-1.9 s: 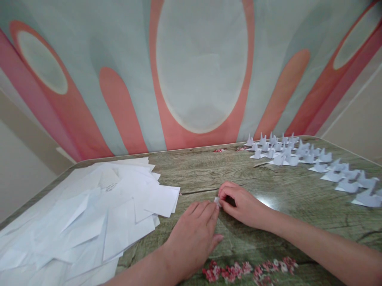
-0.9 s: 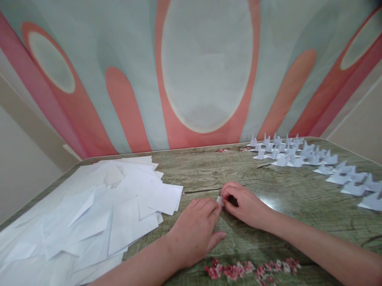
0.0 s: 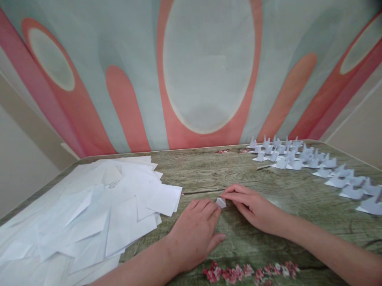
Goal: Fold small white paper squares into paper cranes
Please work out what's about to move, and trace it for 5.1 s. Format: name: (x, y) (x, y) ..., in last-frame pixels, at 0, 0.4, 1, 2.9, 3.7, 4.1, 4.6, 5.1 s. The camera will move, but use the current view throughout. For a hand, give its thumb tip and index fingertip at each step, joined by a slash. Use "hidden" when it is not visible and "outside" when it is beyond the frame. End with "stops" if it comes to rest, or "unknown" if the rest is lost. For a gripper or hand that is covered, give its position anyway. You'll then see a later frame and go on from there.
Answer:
left hand: (227, 239)/(225, 213) (228, 238)/(224, 212) (223, 232)/(218, 213) unknown
right hand: (235, 202)/(220, 201) (234, 214)/(222, 210) (235, 211)/(229, 211) (231, 209)/(218, 206) (232, 211)/(216, 206) (234, 210)/(217, 207) (232, 208)/(219, 205) (225, 207)/(223, 199)

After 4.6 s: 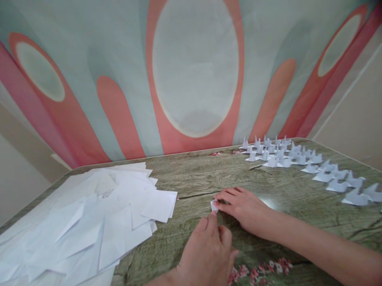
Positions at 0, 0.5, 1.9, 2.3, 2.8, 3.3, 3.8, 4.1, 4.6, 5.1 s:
small folded white paper: (214, 206) (216, 206) (222, 194) (222, 193) (225, 196) (222, 193) (221, 193) (221, 196) (220, 194) (223, 190)
left hand: (238, 254)/(223, 233) (226, 234)/(222, 232) (221, 187)/(219, 188) (220, 190)/(220, 193) (222, 193)/(221, 197) (219, 190)/(218, 193) (219, 189)/(218, 193) (221, 189)/(220, 191) (222, 192)/(221, 195) (221, 189)/(215, 189)
right hand: (227, 210)/(215, 208) (220, 209)/(218, 202) (223, 192)/(227, 199) (223, 192)/(224, 197) (225, 193)/(226, 195) (227, 193)/(223, 193) (224, 194)/(223, 198) (222, 196)/(225, 202) (222, 195)/(225, 201) (225, 187)/(226, 195)

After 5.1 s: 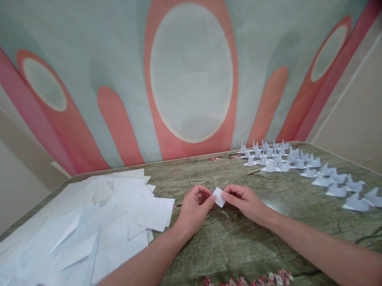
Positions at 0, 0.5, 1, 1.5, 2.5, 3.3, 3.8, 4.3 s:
left hand: (217, 197)/(212, 196) (214, 194)/(216, 189) (214, 195)/(216, 189) (214, 195)/(216, 188) (216, 206)/(216, 204) (214, 206)/(216, 204) (214, 206)/(215, 205) (210, 206)/(214, 205)
right hand: (222, 195)/(223, 202) (223, 197)/(219, 191) (222, 196)/(219, 191) (222, 196)/(218, 192) (224, 202)/(218, 200) (226, 205)/(217, 200) stops

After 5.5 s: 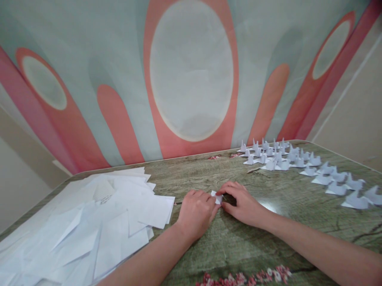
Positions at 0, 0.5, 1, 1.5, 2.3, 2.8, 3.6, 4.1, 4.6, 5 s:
left hand: (219, 205)/(215, 204) (219, 205)/(215, 204) (219, 206)/(215, 204) (217, 204)/(214, 203) (214, 201)/(215, 196) (210, 201)/(211, 202) (212, 199)/(212, 197) stops
right hand: (226, 203)/(218, 198) (224, 202)/(218, 197) (224, 200)/(218, 197) (223, 199)/(218, 196) (222, 197)/(220, 197) (220, 201)/(219, 200) (221, 202)/(217, 199) (220, 196)/(215, 199) (219, 197)/(211, 198) (217, 197)/(211, 197)

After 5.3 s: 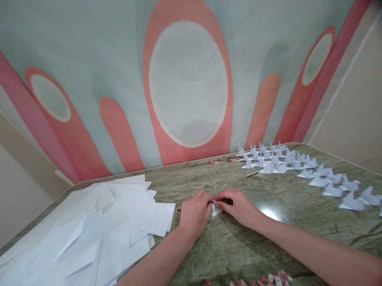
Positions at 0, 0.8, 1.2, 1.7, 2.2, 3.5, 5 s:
left hand: (211, 203)/(212, 203) (213, 201)/(213, 200) (212, 201)/(214, 201) (213, 202)/(217, 203) (214, 203)/(216, 203) (218, 210)/(221, 204) (217, 208)/(219, 205)

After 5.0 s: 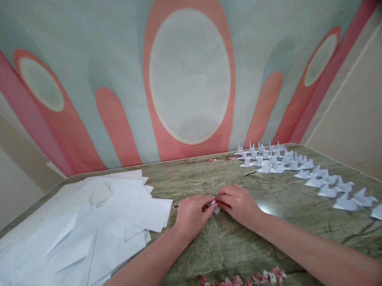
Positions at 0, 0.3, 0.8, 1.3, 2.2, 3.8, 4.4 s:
left hand: (214, 205)/(217, 203) (214, 204)/(217, 204) (215, 207)/(213, 208) (215, 207)/(214, 209) (211, 216)/(218, 205) (209, 217)/(216, 214) (210, 209)/(212, 206)
right hand: (218, 202)/(215, 202) (217, 202)/(215, 202) (219, 202)/(218, 202) (223, 211)/(220, 211) (231, 205)/(220, 209) (224, 208)/(214, 205) (218, 210)/(212, 206)

